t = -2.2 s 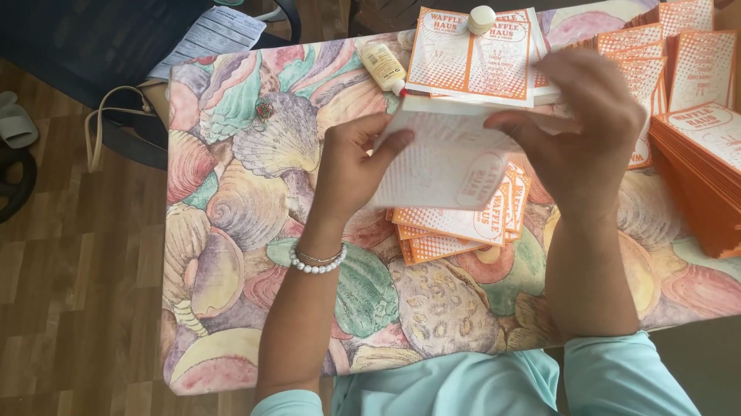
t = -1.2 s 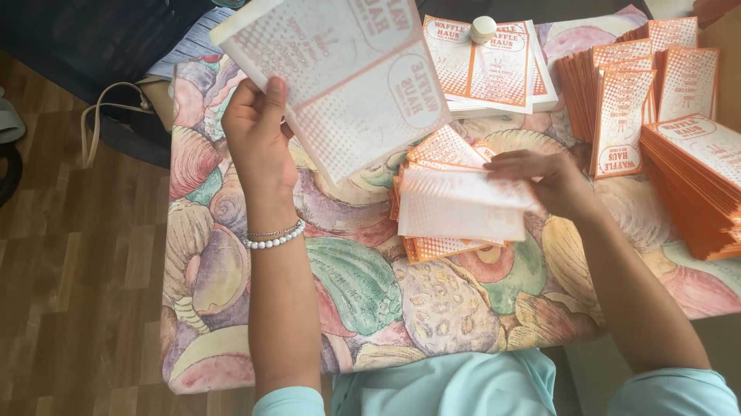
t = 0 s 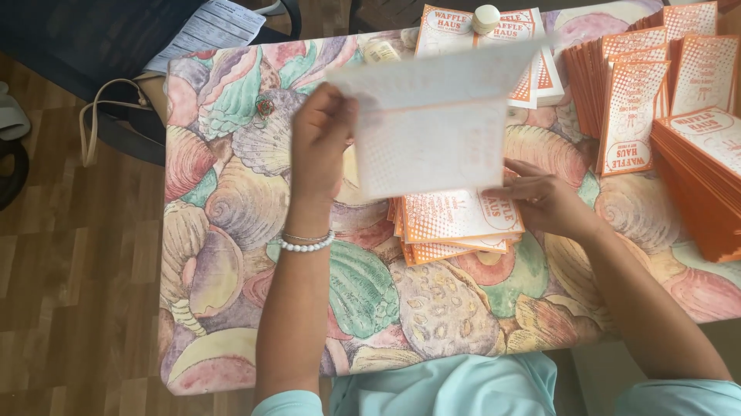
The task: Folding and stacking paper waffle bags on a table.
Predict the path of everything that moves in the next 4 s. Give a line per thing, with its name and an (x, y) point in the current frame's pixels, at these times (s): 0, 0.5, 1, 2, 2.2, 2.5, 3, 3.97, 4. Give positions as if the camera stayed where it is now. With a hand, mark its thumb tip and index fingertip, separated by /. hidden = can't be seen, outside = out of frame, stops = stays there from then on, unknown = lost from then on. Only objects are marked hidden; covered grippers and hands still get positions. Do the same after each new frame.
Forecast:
paper waffle bag: (431, 116) (474, 219) (474, 219) (474, 219) (474, 219) (474, 219) (474, 219) hidden hidden
paper waffle bag: (709, 136) (721, 140) (716, 104) (461, 127) (447, 143) (456, 153) (458, 124) (331, 84) (344, 87)
left hand: (356, 100)/(364, 99) (407, 187)/(415, 204) (455, 167)/(468, 146) (411, 135)/(398, 100) (412, 140)/(406, 106) (397, 151)/(391, 145) (375, 111)/(372, 103) (258, 86)/(272, 91) (272, 87)/(283, 89)
right hand: (511, 201)/(485, 193) (694, 175)/(734, 171) (653, 88)/(723, 155) (492, 123)/(547, 22) (470, 130)/(500, 72) (461, 181)/(500, 68) (502, 119)/outside (545, 197)/(495, 174) (540, 207)/(494, 171)

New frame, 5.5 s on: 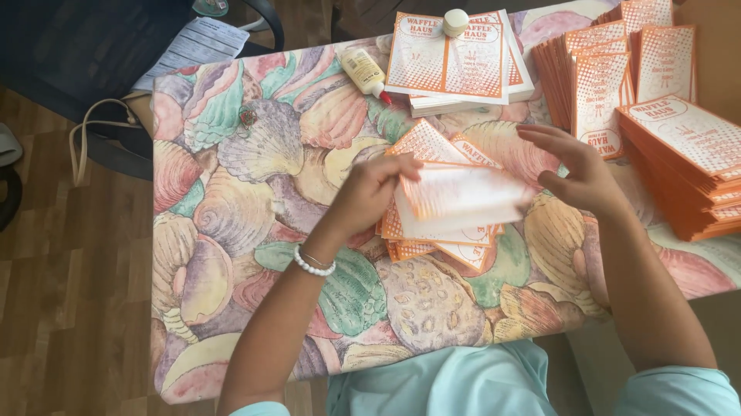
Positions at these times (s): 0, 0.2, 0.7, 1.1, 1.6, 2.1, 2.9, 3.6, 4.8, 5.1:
stack of folded orange waffle bags: (442, 202) (442, 202) (445, 212) (440, 219) (437, 221) (428, 221) (429, 228) (424, 216) (430, 213) (426, 220)
paper waffle bag: (463, 199) (449, 216) (463, 236) (456, 245) (448, 239) (442, 254) (439, 274) (439, 274) hidden hidden
left hand: (396, 171)/(417, 180) (378, 176)/(401, 173) (415, 229)/(364, 166) (407, 234)/(369, 161) (402, 228)/(358, 157) (406, 231)/(390, 185) (402, 252)/(392, 196) (399, 248)/(387, 194) (393, 243)/(379, 190) (403, 251)/(382, 188)
right hand: (544, 180)/(516, 138) (500, 183)/(496, 130) (441, 169)/(442, 148) (437, 186)/(438, 156) (454, 198)/(450, 176) (446, 191)/(449, 157) (449, 227)/(441, 192) (455, 254)/(454, 171) (476, 246)/(486, 158) (479, 260)/(514, 162)

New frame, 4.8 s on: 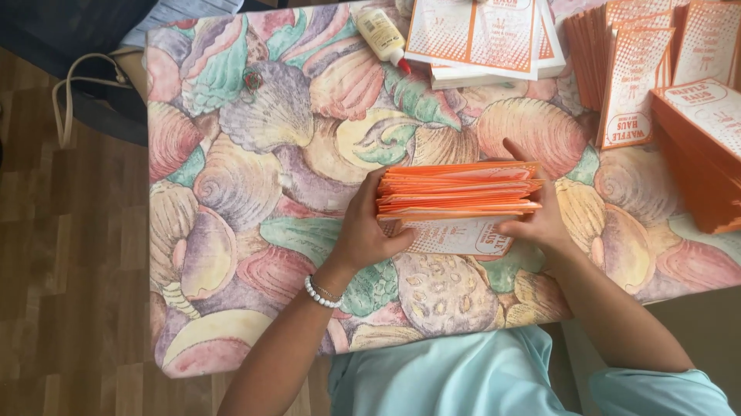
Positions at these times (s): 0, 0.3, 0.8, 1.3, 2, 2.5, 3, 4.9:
stack of folded orange waffle bags: (459, 199) (458, 207) (446, 202) (454, 206) (449, 194) (434, 208) (431, 198) (462, 250)
left hand: (409, 227)/(398, 170) (420, 236)/(402, 168) (421, 246)/(401, 175) (415, 235)/(395, 167) (421, 237)/(391, 159) (409, 222)/(404, 193) (413, 222)/(401, 176) (493, 280)/(483, 151)
right hand: (496, 234)/(512, 140) (509, 252)/(559, 147) (419, 256)/(410, 177) (578, 178)/(512, 138) (422, 257)/(407, 203) (441, 223)/(441, 185) (432, 221)/(426, 172) unknown

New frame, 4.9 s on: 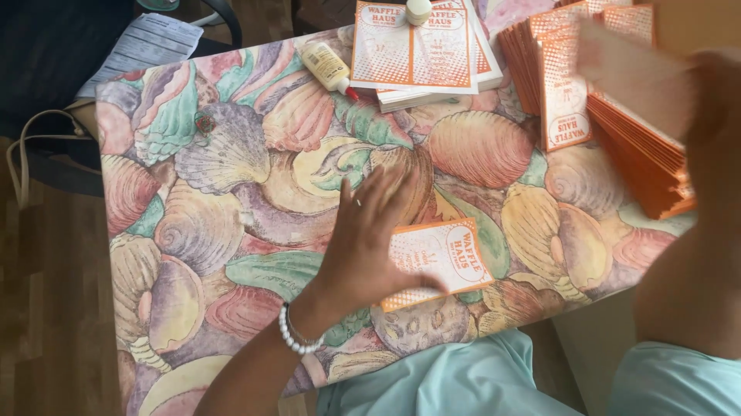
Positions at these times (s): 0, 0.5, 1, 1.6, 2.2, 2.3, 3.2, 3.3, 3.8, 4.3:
paper waffle bag: hidden (377, 125) (364, 98) (396, 105) (236, 72) (230, 78) (292, 69) (299, 69) (417, 185) (398, 201)
paper waffle bag: hidden hidden hidden hidden (417, 144) (410, 163) (402, 204) hidden hidden hidden
left hand: (444, 293)/(418, 171) (376, 121)/(371, 99) (319, 118)/(334, 73) (335, 91)/(339, 82) (170, 68)/(172, 68) (156, 70)/(161, 70) (237, 73)/(238, 66) (244, 73)/(243, 62) (352, 187)/(381, 191) (390, 148)/(397, 130)

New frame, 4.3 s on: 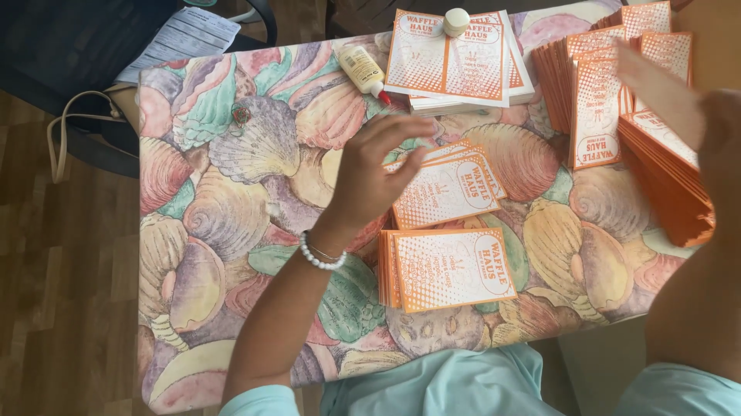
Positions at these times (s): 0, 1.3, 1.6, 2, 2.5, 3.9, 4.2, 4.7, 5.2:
paper waffle bag: hidden (451, 99) (452, 105) (601, 82) (483, 108) (454, 181) stops
paper waffle bag: hidden hidden hidden (438, 155) (436, 200) hidden hidden hidden hidden
paper waffle bag: hidden hidden hidden hidden (673, 134) hidden (697, 115) (449, 113) (422, 136)
left hand: (429, 151)/(438, 134) (379, 90)/(379, 84) (366, 86)/(365, 83) (389, 128)/(391, 116) (410, 121)/(413, 116) (444, 186)/(431, 169) (462, 156)/(455, 134) (428, 120)/(423, 114) (388, 116)/(390, 90)

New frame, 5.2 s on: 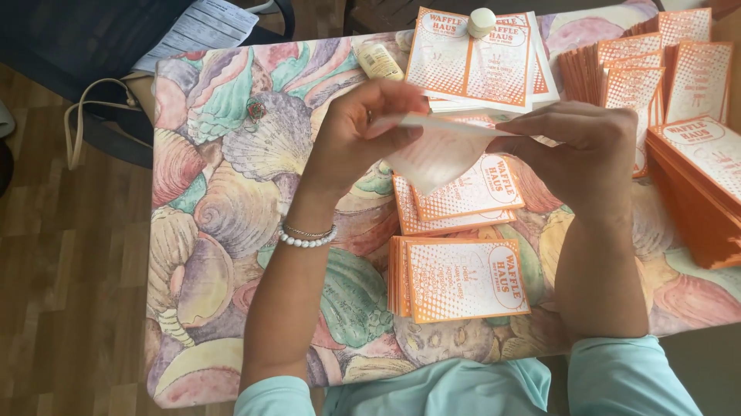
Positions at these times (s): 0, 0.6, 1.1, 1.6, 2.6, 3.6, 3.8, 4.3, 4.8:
paper waffle bag: (446, 148) (488, 123) (601, 82) (535, 126) (594, 74) (461, 201) stops
paper waffle bag: hidden hidden (423, 100) (443, 203) hidden hidden hidden hidden hidden
paper waffle bag: hidden hidden hidden hidden outside (716, 143) (619, 145) (473, 111) (449, 120)
left hand: (410, 124)/(413, 97) (410, 106)/(414, 91) (374, 93)/(375, 77) (428, 148)/(433, 93) (402, 169)/(423, 176) (470, 180)/(463, 155) (493, 176)/(490, 128) (420, 119)/(427, 110) (349, 106)/(391, 61)
right hand: (487, 150)/(507, 127) (537, 93)/(559, 61) (701, 76)/(724, 65) (594, 100)/(607, 110) (657, 69)/(667, 34) outside (674, 157)/(659, 173) (498, 145)/(536, 33) (488, 122)/(492, 118)

